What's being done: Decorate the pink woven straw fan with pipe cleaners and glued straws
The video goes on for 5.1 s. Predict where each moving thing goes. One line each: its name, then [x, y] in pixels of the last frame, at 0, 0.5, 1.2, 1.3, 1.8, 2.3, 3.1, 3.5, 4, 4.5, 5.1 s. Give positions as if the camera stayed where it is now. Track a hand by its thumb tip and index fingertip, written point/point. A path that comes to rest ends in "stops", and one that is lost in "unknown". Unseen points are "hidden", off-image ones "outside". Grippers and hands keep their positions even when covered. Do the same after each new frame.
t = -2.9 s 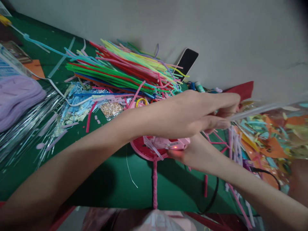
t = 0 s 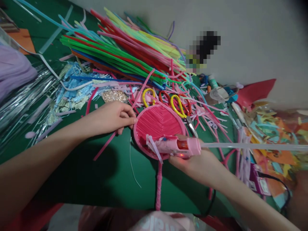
pink hot glue gun: [177, 146] [180, 149] [184, 154] [186, 155] [196, 129] [189, 110] [183, 109] [181, 111] [177, 114] [173, 116] [184, 113]
long translucent glue stick: [250, 146] [254, 149] [259, 153] [262, 155] [273, 148] [265, 124] [256, 122] [251, 121] [251, 122] [247, 124] [258, 115]
left hand: [137, 122]/[134, 124] [136, 122]/[135, 123] [137, 122]/[135, 123] [137, 123]/[135, 123] [138, 118]/[138, 119] [140, 121]/[138, 123] stops
right hand: [174, 155]/[179, 159] [177, 156]/[182, 160] [182, 161]/[188, 164] [183, 162]/[189, 164] [184, 138]/[189, 145] [179, 118]/[182, 122] [175, 117]/[179, 118] [173, 119]/[176, 122] [171, 121]/[172, 124] [169, 127]/[169, 128] [172, 119]/[173, 122]

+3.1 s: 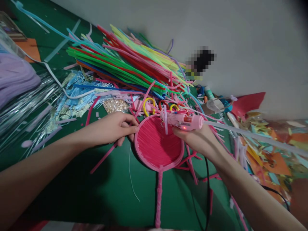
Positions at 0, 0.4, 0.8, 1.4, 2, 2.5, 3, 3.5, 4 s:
pink hot glue gun: [183, 120] [180, 121] [177, 124] [173, 126] [184, 123] [173, 129] [171, 130] [171, 131] [170, 136]
long translucent glue stick: [253, 136] [248, 135] [248, 136] [244, 138] [253, 130] [246, 142] [244, 138] stops
right hand: [175, 127]/[179, 128] [173, 129]/[176, 132] [171, 131]/[172, 134] [169, 137]/[170, 138] [172, 129]/[173, 131] [170, 138]/[168, 142] [167, 138]/[166, 138] [168, 139]/[174, 143] [169, 142]/[174, 147]

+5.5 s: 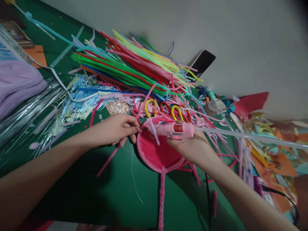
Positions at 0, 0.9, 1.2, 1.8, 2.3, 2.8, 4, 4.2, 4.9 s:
pink hot glue gun: hidden [203, 146] [224, 157] [204, 153] [190, 151] [188, 147] [185, 152] [185, 152] [185, 159]
long translucent glue stick: hidden [288, 188] outside [299, 197] [285, 181] [272, 173] [267, 174] [267, 174] [268, 178]
round pink woven fan: [162, 144] [162, 143] [161, 137] [171, 168] stops
left hand: [140, 130]/[139, 134] [154, 126]/[141, 127] [152, 120]/[143, 121] [150, 170]/[137, 172] [159, 130]/[152, 125] [154, 134]/[150, 136] [154, 134]/[151, 134] stops

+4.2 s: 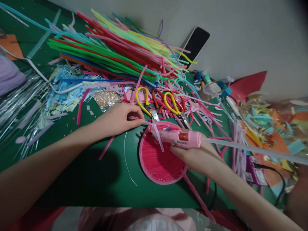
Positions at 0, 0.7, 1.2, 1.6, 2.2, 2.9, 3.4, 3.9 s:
pink hot glue gun: [177, 137] [176, 143] [201, 158] [217, 113] [201, 104] [185, 96] stops
long translucent glue stick: [253, 149] [253, 152] [286, 160] [291, 184] [219, 141] [157, 104] stops
long pink pipe cleaner: [131, 103] [131, 103] [131, 103] [122, 109] [104, 85] hidden [151, 151] [147, 155]
left hand: [145, 122]/[142, 122] [145, 121]/[142, 122] [145, 113]/[140, 118] [131, 105]/[123, 107] [108, 73]/[113, 90] [174, 150]/[166, 153] [115, 135]/[129, 137] [119, 148]/[132, 146]
right hand: [174, 145]/[171, 145] [173, 152]/[176, 156] [190, 166]/[185, 162] [207, 119]/[211, 115] unknown

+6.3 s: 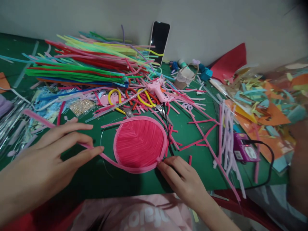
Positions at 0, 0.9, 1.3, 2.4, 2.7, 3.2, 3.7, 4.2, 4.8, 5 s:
long pink pipe cleaner: [96, 151] [109, 141] [110, 146] [115, 143] [115, 143] [113, 144] [114, 142] [111, 146] [113, 142] [114, 142]
left hand: [78, 150]/[102, 150] [91, 137]/[113, 144] [95, 139]/[114, 147] [106, 134]/[120, 141] [107, 133]/[120, 139] [103, 133]/[114, 141] [110, 132]/[117, 135] [103, 134]/[100, 141] [118, 129]/[117, 121] [121, 129]/[120, 122]
right hand: [164, 169]/[157, 164] [156, 172]/[149, 169] [158, 169]/[148, 169] [133, 174]/[124, 169] [134, 174]/[124, 168] [129, 176]/[122, 166] [128, 175]/[122, 167] [129, 175]/[123, 168] [129, 174]/[122, 167] [126, 176]/[121, 166]

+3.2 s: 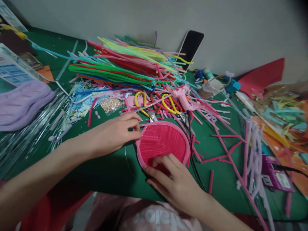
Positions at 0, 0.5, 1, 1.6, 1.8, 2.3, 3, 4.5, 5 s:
left hand: [130, 132]/[137, 141] [137, 132]/[141, 136] [130, 133]/[124, 139] [143, 130]/[141, 122] [146, 131]/[145, 123] [148, 132]/[147, 124] [149, 132]/[149, 124] [143, 120]/[144, 118] [139, 139]/[134, 141]
right hand: [151, 178]/[144, 167] [150, 177]/[143, 168] [150, 177]/[144, 169] [150, 176]/[144, 168] [148, 178]/[143, 167] [142, 168]/[141, 154] [144, 158]/[143, 144] [154, 134]/[148, 129] [158, 128]/[160, 118]

